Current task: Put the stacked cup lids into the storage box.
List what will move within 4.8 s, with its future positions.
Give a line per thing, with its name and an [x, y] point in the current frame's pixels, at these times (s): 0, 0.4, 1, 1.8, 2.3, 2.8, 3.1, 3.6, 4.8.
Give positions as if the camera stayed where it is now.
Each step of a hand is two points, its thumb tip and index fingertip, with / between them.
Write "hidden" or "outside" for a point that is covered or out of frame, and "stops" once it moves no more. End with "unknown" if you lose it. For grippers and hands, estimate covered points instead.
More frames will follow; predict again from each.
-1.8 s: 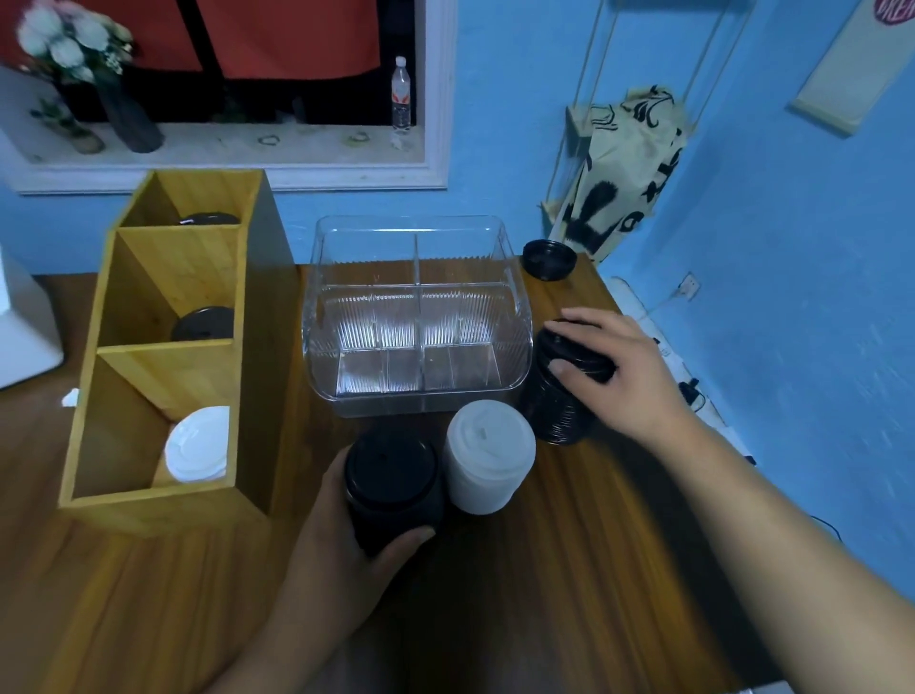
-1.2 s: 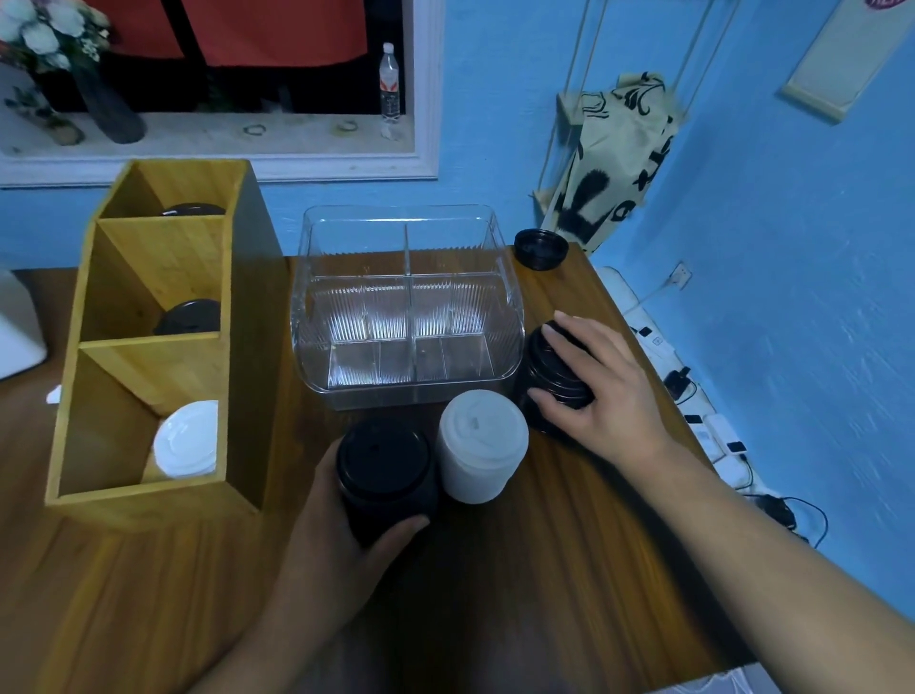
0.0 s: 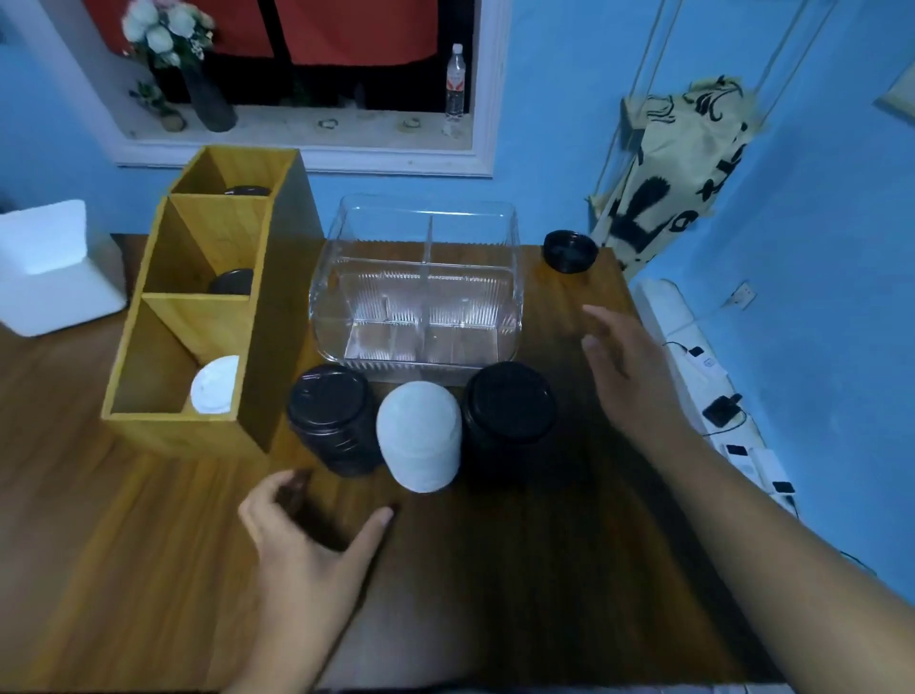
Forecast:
narrow stack of black cup lids: [336, 418] [336, 418] [336, 418] [336, 418] [336, 418] [336, 418] [336, 418] [336, 418] [407, 410]
wide stack of black cup lids: [508, 422] [508, 422] [508, 422] [508, 422] [508, 422] [508, 422] [516, 410] [521, 410] [595, 395]
single black cup lid: [569, 250] [572, 249] [561, 310] [596, 479] [586, 486] [532, 385] [523, 387] hidden hidden
left hand: [395, 512]/[306, 468] [470, 505]/[445, 489] [482, 511]/[463, 487] [487, 533]/[466, 481] [518, 522]/[487, 445] [519, 517]/[476, 430] [522, 522]/[480, 433] [357, 489]/[271, 435] [444, 463]/[381, 383]
right hand: [586, 334]/[589, 306] [563, 285]/[581, 238] [569, 335]/[571, 327] [612, 458]/[640, 438] [556, 516]/[588, 427] [505, 424]/[513, 341] [501, 424]/[503, 352] [497, 454]/[527, 369] [566, 454]/[663, 361]

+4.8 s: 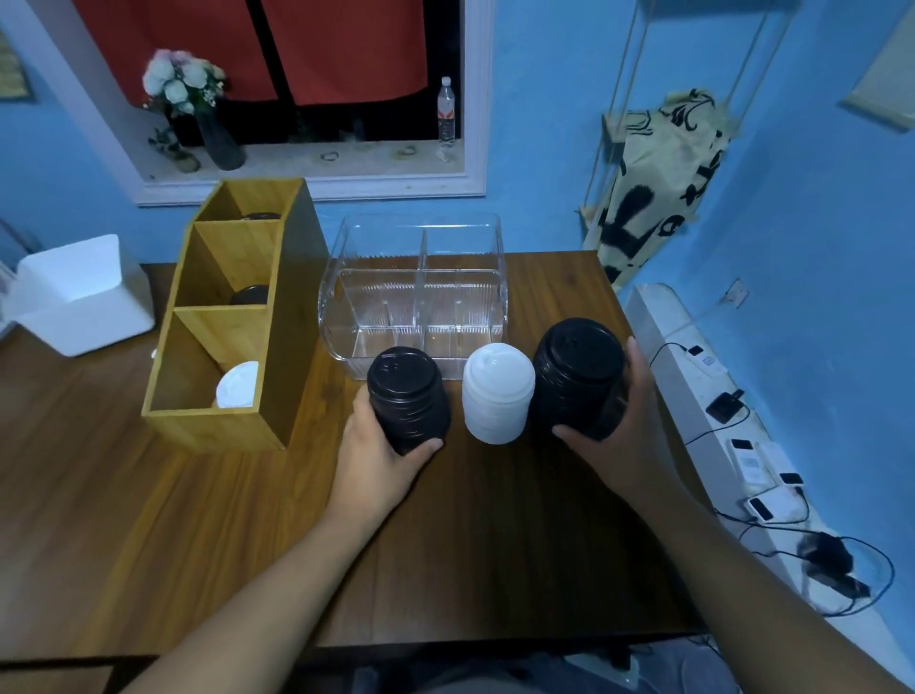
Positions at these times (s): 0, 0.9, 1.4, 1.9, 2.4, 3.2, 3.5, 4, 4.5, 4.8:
wide stack of black cup lids: [578, 378] [541, 507] [405, 433] [165, 98] [228, 150] [231, 171] [227, 172] [229, 165] stops
left hand: [443, 445]/[384, 376] [535, 571]/[510, 467] [411, 538]/[370, 423] [221, 189]/[145, 120] [255, 213]/[209, 153] [252, 214]/[219, 160] [256, 212]/[226, 173] [232, 270]/[176, 222] [481, 501]/[452, 420] [510, 489]/[469, 404]
right hand: [554, 431]/[632, 340] [522, 570]/[597, 431] [390, 468]/[397, 360] [144, 88]/[129, 1] [216, 139]/[207, 87] [227, 179]/[209, 130] [230, 186]/[210, 140] [288, 195]/[267, 139] [479, 413]/[482, 367] [484, 435]/[488, 375]

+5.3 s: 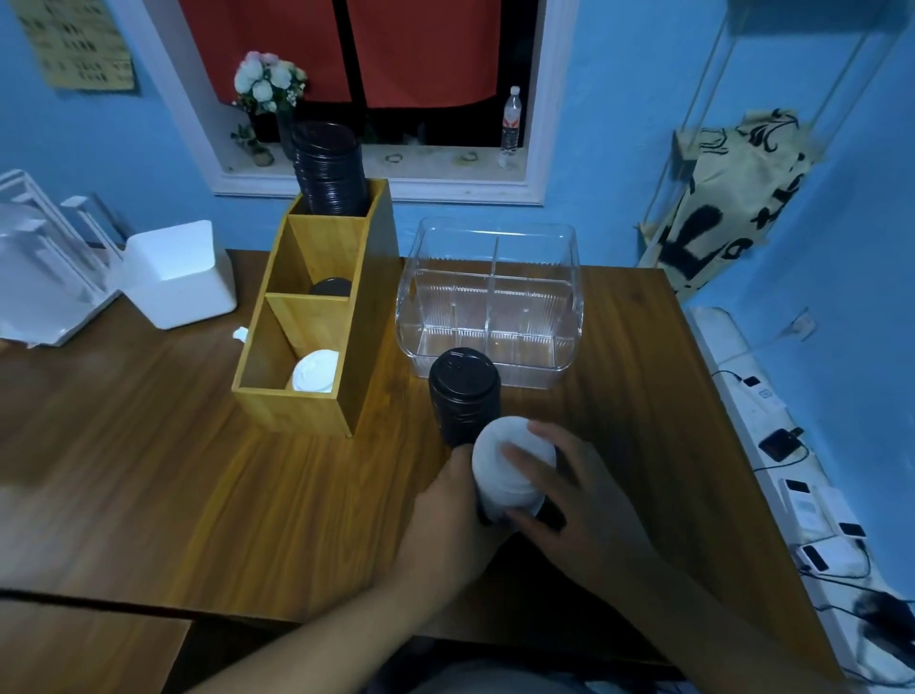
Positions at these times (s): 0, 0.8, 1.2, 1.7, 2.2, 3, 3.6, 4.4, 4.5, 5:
narrow stack of black cup lids: [465, 393] [463, 394] [472, 411] [384, 375] [284, 198] [313, 244] [322, 254] stops
stack of white cup lids: [512, 467] [331, 366] [331, 366] [331, 366] [331, 366] [331, 366] [331, 366] [382, 397] [385, 399] [393, 403]
left hand: [520, 516]/[489, 448] [425, 516]/[401, 476] [481, 463]/[448, 404] [409, 447]/[367, 379] [309, 264]/[263, 212] [309, 275]/[295, 256] [340, 367]/[312, 324] [432, 447]/[382, 394] [429, 446]/[385, 391] [427, 450]/[393, 397]
right hand: [512, 507]/[511, 439] [458, 430]/[458, 366] [469, 444]/[471, 382] [378, 418]/[374, 332] [271, 214]/[264, 141] [315, 275]/[311, 225] [345, 270]/[348, 235] [407, 418]/[409, 379] [413, 429]/[415, 391] [414, 424]/[414, 388]

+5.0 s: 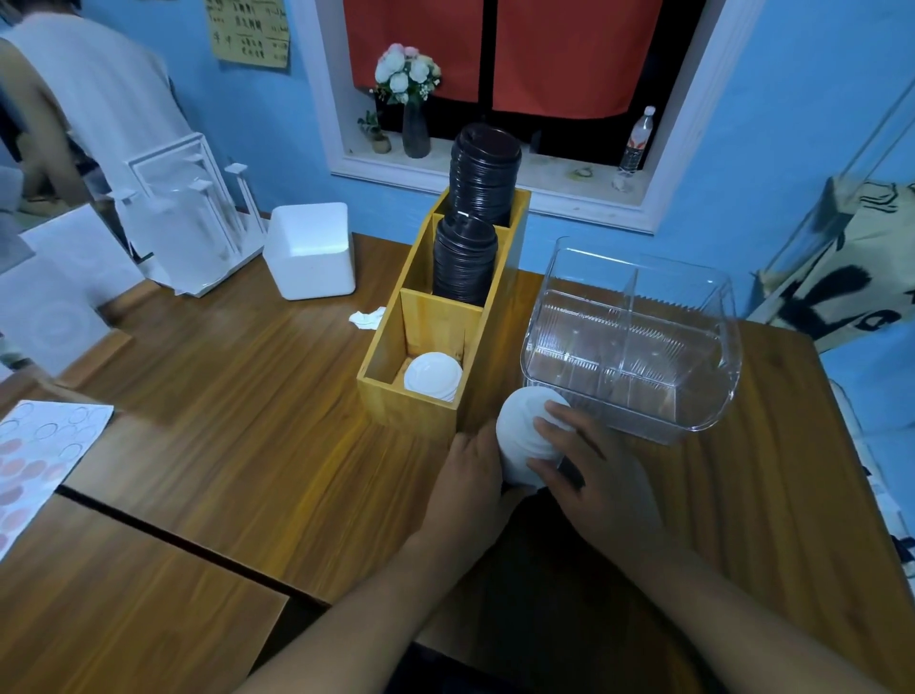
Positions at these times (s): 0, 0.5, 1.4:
stack of white cup lids: [532, 435] [457, 382] [418, 342]
left hand: [534, 483]/[506, 419] [485, 439]/[451, 364] [428, 375]/[418, 350]
right hand: [536, 457]/[540, 418] [472, 400]/[480, 341] [433, 359]/[434, 329]

